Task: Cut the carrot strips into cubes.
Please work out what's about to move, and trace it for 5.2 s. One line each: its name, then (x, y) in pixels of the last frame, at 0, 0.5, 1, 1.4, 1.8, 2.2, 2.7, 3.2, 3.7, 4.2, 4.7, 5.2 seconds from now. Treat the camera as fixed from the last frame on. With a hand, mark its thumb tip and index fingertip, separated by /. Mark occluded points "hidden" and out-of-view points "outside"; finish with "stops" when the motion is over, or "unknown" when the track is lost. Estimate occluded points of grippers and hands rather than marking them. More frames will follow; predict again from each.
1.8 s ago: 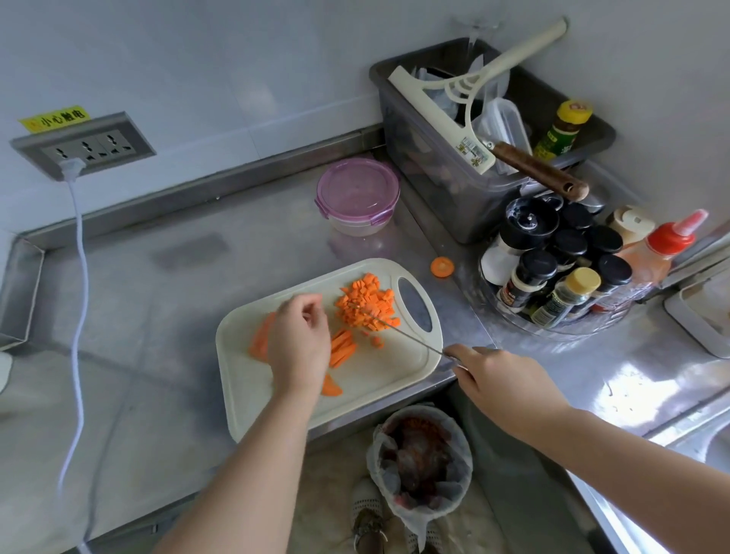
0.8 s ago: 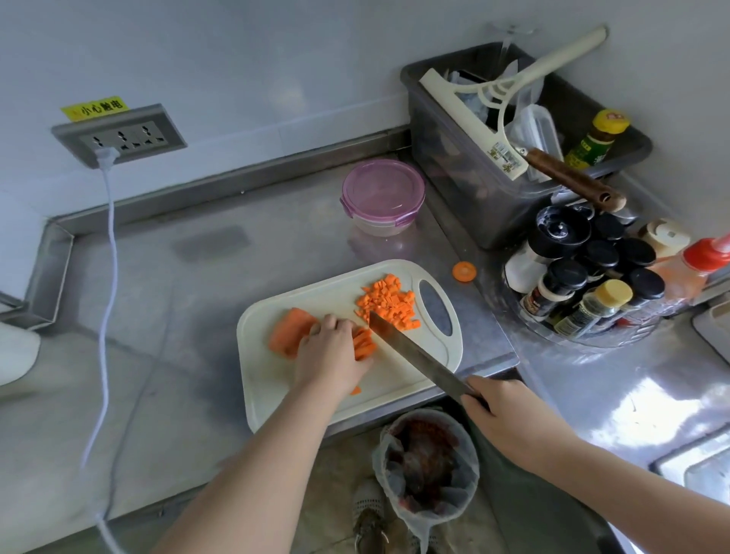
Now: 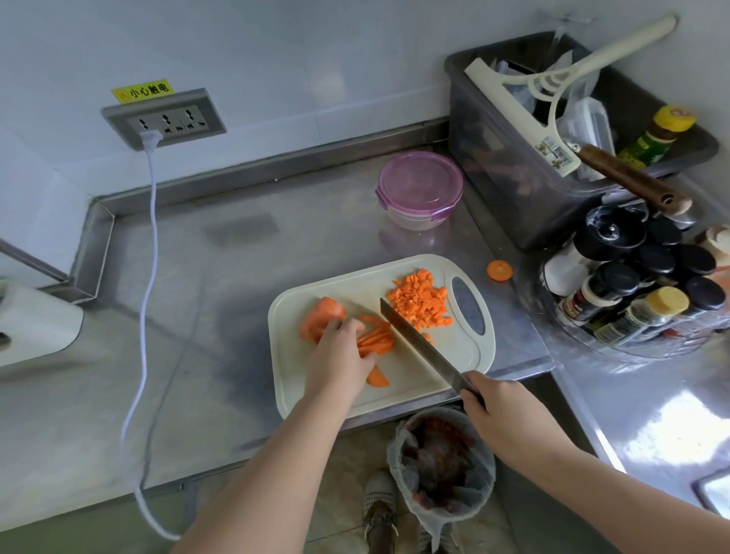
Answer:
kitchen knife with black handle: (436, 360) (436, 359) (431, 346) (427, 349) (419, 344) (413, 334) (412, 336) (411, 334) (413, 333) (412, 334) (411, 334) (407, 340)
bunch of carrot strips: (373, 340) (378, 337) (376, 336) (376, 334) (375, 334) (375, 322) (378, 322) (376, 322) (379, 321) (380, 323) stops
left hand: (373, 345)/(361, 319) (389, 344)/(372, 311) (382, 326)/(370, 302) (377, 337)/(372, 303) (374, 344)/(358, 313) (378, 328)/(362, 301) (374, 311)/(367, 309) (381, 326)/(365, 302) (383, 329)/(373, 302) (380, 327)/(377, 309) (381, 328)/(373, 319) (381, 330)/(375, 323)
right hand: (461, 384)/(456, 392) (462, 384)/(457, 396) (455, 368)/(451, 380) (451, 370)/(443, 373) (441, 367)/(432, 363) (433, 356)/(427, 354) (432, 359)/(427, 359) (431, 359)/(426, 358) (433, 358)/(428, 358) (431, 359)/(428, 359) (434, 358)/(424, 335) (444, 384)/(429, 346)

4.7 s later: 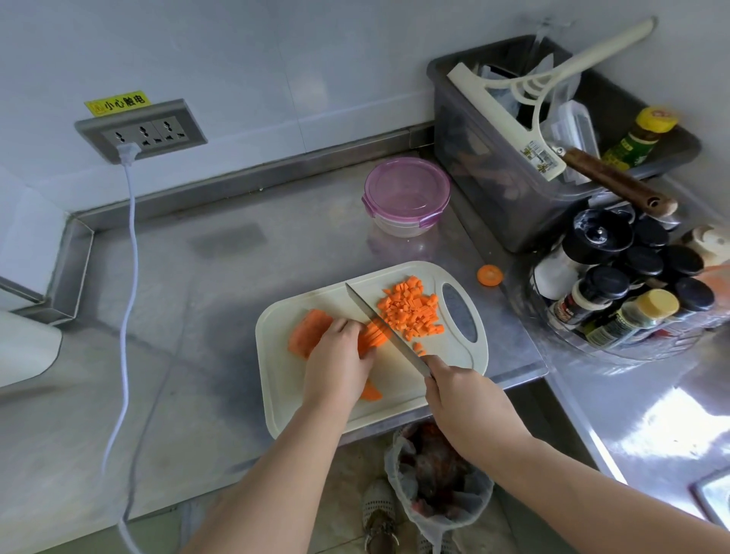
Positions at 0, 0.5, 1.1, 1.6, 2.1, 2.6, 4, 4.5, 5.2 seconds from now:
kitchen knife with black handle: (403, 345) (399, 351) (401, 345) (398, 357) (395, 360) (407, 344) (402, 347) (390, 357) (388, 358)
left hand: (372, 340)/(364, 330) (372, 342)/(366, 334) (373, 347)/(367, 340) (367, 347)/(358, 338) (363, 348)/(360, 342) (370, 346)/(364, 335) (366, 341)/(359, 331) (362, 343)/(355, 336) (357, 341)/(353, 338)
right hand: (426, 370)/(416, 345) (438, 396)/(422, 356) (429, 375)/(418, 356) (431, 391)/(419, 374) (434, 402)/(419, 374) (431, 369)/(424, 365) (428, 372)/(422, 369) (419, 388)/(408, 374) (425, 397)/(410, 372)

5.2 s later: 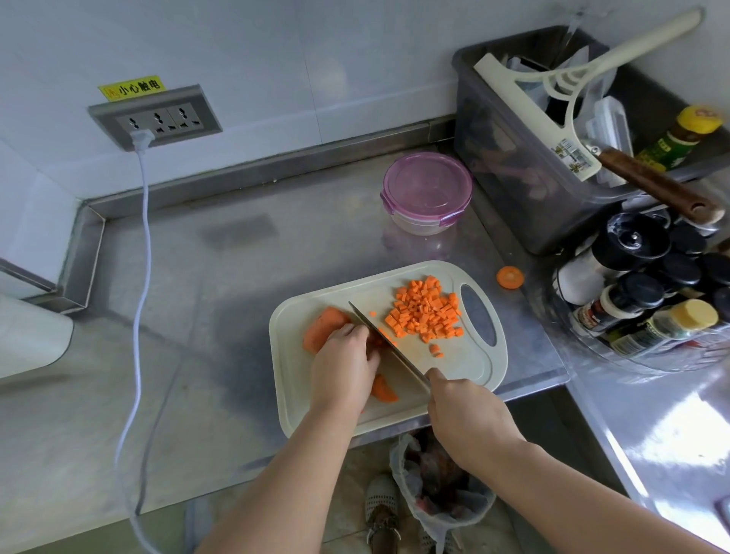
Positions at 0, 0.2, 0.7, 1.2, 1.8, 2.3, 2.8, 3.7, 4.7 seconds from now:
kitchen knife with black handle: (404, 360) (409, 355) (447, 331) (443, 316) (469, 316) (474, 317) (461, 336) (452, 334) (452, 342)
bunch of half-round carrot slices: (382, 391) (382, 391) (382, 391) (382, 391) (382, 391) (382, 391) (382, 391) (362, 395) (380, 398)
left hand: (372, 340)/(369, 337) (377, 336)/(373, 333) (376, 311)/(379, 304) (325, 295)/(334, 292) (413, 292)/(413, 280) (428, 306)/(437, 288) (362, 260)/(393, 255) (355, 384)/(351, 352) (383, 391)/(373, 363)
right hand: (442, 401)/(426, 375) (435, 386)/(427, 372) (479, 351)/(469, 351) (473, 336)/(464, 334) (489, 341)/(493, 364) (492, 341)/(493, 363) (508, 385)/(494, 351) (476, 362)/(468, 358) (473, 369)/(466, 368)

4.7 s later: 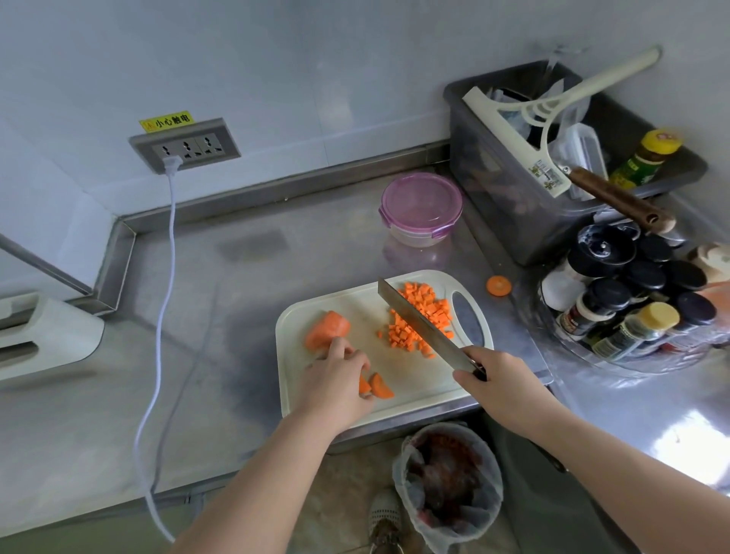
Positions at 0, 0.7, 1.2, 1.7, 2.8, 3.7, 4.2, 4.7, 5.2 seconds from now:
kitchen knife with black handle: (438, 340) (433, 337) (415, 357) (403, 367) (408, 351) (402, 357) (409, 339) (398, 356) (414, 335)
bunch of half-round carrot slices: (368, 386) (352, 377) (354, 376) (376, 350) (373, 347) (381, 346) stops
left hand: (377, 386)/(369, 361) (347, 360)/(343, 358) (347, 378)/(349, 366) (370, 347)/(362, 336) (376, 341)/(370, 342) (381, 336)/(369, 337) (378, 344)/(373, 340) (379, 344)/(373, 340) (375, 337)/(374, 337)
right hand: (457, 365)/(451, 364) (455, 364)/(447, 362) (438, 381)/(442, 398) (411, 398)/(413, 386) (424, 376)/(422, 370) (414, 383)/(411, 371) (426, 368)/(419, 348) (421, 389)/(413, 374) (429, 362)/(426, 332)

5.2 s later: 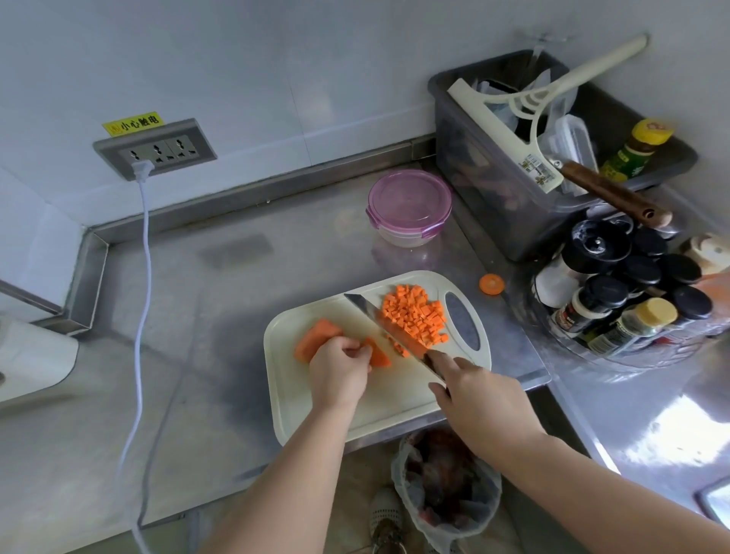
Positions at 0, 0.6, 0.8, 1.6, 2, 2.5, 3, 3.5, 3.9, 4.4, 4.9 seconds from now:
kitchen knife with black handle: (408, 342) (433, 346) (425, 340) (396, 364) (388, 358) (389, 358) (388, 359) (383, 359) (385, 361) (384, 361) (390, 351)
left hand: (368, 344)/(367, 345) (401, 290)/(418, 299) (351, 278)/(369, 257) (368, 352)/(366, 349) (371, 354)/(370, 355) (370, 351)/(367, 349) (372, 351)/(366, 350) (369, 354)/(369, 354) (371, 352)/(369, 351) (368, 351)/(365, 350) (368, 352)/(364, 349)
right hand: (426, 370)/(421, 338) (449, 369)/(444, 333) (447, 369)/(438, 336) (410, 395)/(406, 380) (405, 386)/(397, 365) (415, 397)/(407, 376) (420, 400)/(408, 375) (409, 389)/(401, 376) (411, 394)/(405, 382) (415, 397)/(404, 383) (414, 376)/(407, 372)

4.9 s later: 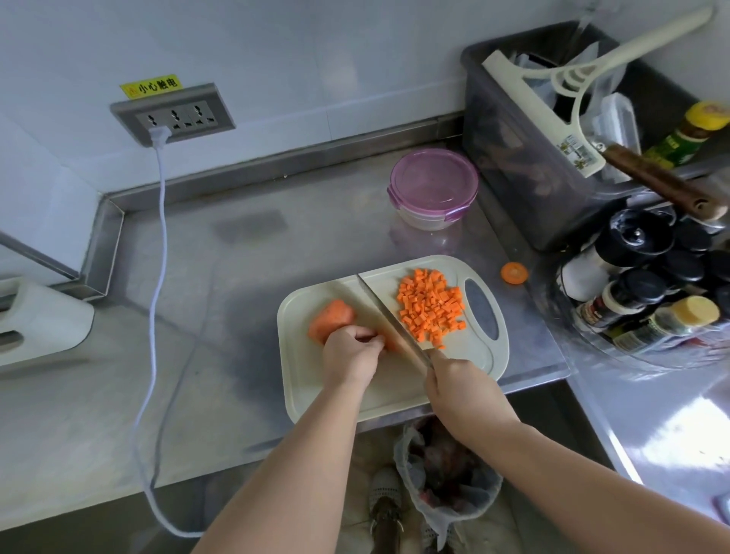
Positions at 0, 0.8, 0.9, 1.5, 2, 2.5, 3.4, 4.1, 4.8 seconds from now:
kitchen knife with black handle: (406, 336) (416, 393) (418, 391) (459, 367) (417, 348) (410, 333) (401, 342) (410, 333) (417, 389)
bunch of half-round carrot slices: (389, 343) (383, 377) (386, 371) stops
left hand: (382, 336)/(378, 332) (386, 380)/(392, 357) (389, 372)/(395, 351) (350, 333)/(353, 328) (388, 338)/(390, 337) (384, 334)/(385, 338) (388, 332)/(382, 331) (371, 328)/(379, 338) (390, 372)/(396, 362)
right hand: (430, 362)/(421, 358) (459, 409)/(439, 384) (460, 410)/(442, 384) (504, 397)/(483, 374) (436, 371)/(446, 390) (434, 359)/(430, 363) (428, 370)/(427, 372) (443, 357)/(427, 341) (467, 416)/(444, 378)

